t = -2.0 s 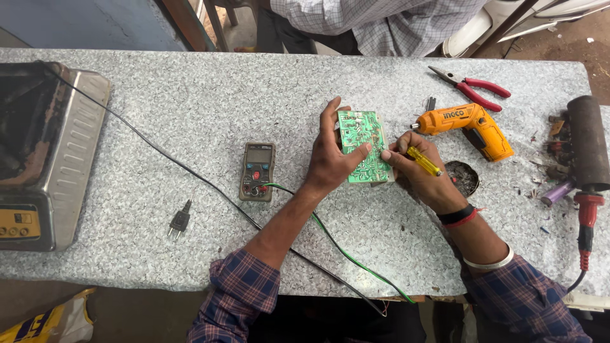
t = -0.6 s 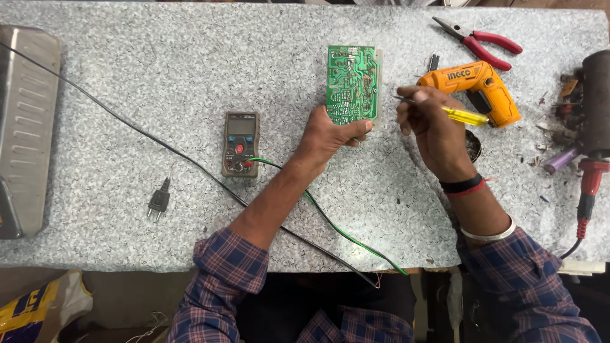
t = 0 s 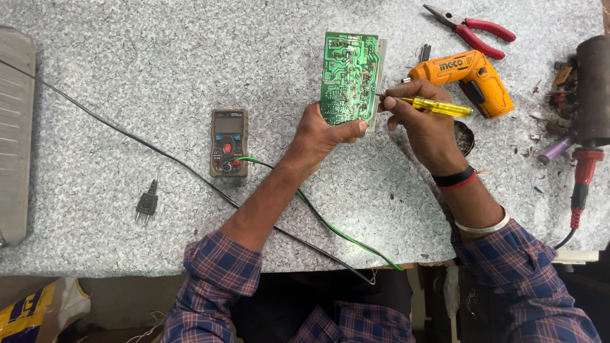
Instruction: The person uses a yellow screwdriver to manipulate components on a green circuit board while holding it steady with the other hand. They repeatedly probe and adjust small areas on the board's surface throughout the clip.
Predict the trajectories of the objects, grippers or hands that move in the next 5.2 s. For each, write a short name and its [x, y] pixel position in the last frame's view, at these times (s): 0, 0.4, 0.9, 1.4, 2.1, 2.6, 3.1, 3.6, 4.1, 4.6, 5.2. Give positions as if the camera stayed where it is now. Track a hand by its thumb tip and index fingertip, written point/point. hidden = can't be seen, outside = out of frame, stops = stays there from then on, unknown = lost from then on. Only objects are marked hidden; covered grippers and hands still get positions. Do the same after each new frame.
green circuit board: [351, 80] [350, 81] [342, 81] [339, 82] [339, 84] [339, 83] [337, 84] [335, 85] [336, 87] [338, 88] [333, 101]
yellow screwdriver: [427, 104] [427, 98] [420, 109] [418, 109] [417, 119] [416, 122] [413, 120] [409, 124] [405, 130] [411, 124] [411, 125]
left hand: [364, 126]/[362, 113] [364, 126]/[362, 115] [360, 123]/[357, 112] [356, 120]/[353, 115] [354, 115]/[356, 109] [355, 114]/[355, 108] [353, 114]/[356, 109] [352, 114]/[354, 109] [353, 114]/[355, 108] [353, 116]/[356, 114] [354, 127]/[354, 121]
right hand: [390, 101]/[391, 94] [389, 101]/[390, 95] [380, 118]/[382, 114] [381, 114]/[381, 107] [380, 115]/[380, 109] [378, 118]/[380, 112] [374, 115]/[376, 110] [373, 120]/[374, 113] [373, 121]/[373, 115] [374, 120]/[373, 116] [374, 124]/[374, 120]

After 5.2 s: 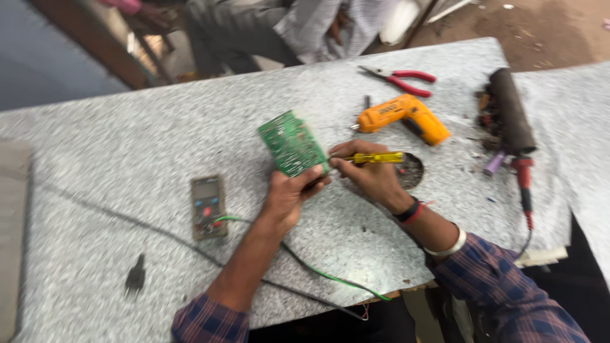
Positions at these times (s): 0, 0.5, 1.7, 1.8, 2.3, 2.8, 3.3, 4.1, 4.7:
green circuit board: [294, 149] [294, 151] [321, 183] [322, 180] [321, 152] [324, 171] [320, 204] [330, 207] [331, 204]
yellow screwdriver: [367, 158] [368, 157] [389, 149] [378, 151] [386, 145] [374, 148] [377, 170] [358, 186] [354, 187]
left hand: [317, 169]/[317, 163] [317, 173]/[317, 168] [295, 159]/[311, 193] [298, 162]/[312, 190] [284, 159]/[276, 131] [275, 145]/[288, 130] [265, 153]/[315, 163] [269, 159]/[317, 162] [270, 157]/[315, 163]
right hand: [334, 163]/[334, 159] [334, 165]/[332, 160] [363, 132]/[348, 134] [354, 138]/[339, 142] [361, 135]/[346, 132] [346, 154]/[338, 163] [347, 160]/[329, 159] [332, 181]/[325, 186] [328, 182]/[326, 186]

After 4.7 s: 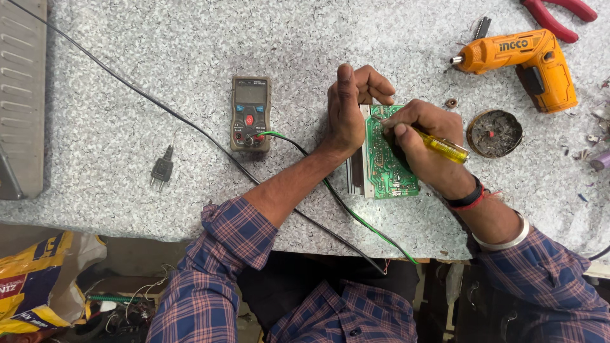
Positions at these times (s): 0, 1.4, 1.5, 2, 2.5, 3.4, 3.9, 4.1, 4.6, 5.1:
green circuit board: [391, 152] [385, 139] [385, 138] [385, 139] [384, 142] stops
yellow screwdriver: [429, 140] [413, 135] [410, 137] [415, 137] stops
left hand: [338, 73]/[386, 96] [322, 59]/[373, 80] [321, 59]/[373, 80] [321, 59]/[372, 81] [321, 60]/[372, 83] [320, 61]/[371, 85] stops
right hand: [398, 125]/[393, 129] [389, 133]/[384, 117] [386, 134]/[381, 118] [384, 133]/[380, 118] [385, 128]/[380, 116] [383, 135]/[377, 128] stops

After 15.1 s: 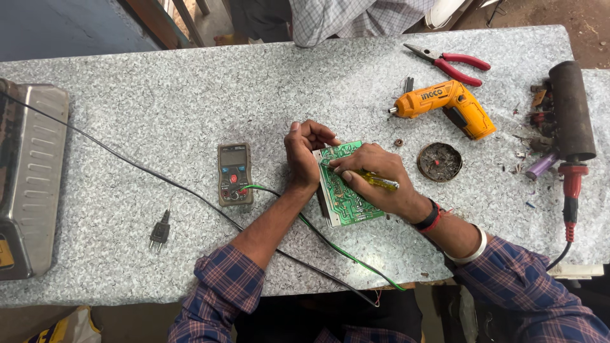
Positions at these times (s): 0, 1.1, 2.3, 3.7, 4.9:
green circuit board: [350, 184] [351, 198] [338, 226] stops
yellow screwdriver: [368, 178] [389, 162] [394, 147] [382, 147] [376, 147]
left hand: [294, 124]/[328, 136] [303, 131]/[335, 147] [361, 165]/[362, 173] [355, 149]/[351, 182] [348, 143]/[343, 173]
right hand: [344, 175]/[339, 170] [367, 154]/[358, 158] [410, 115]/[382, 146] [395, 124]/[368, 150] [383, 128]/[362, 151]

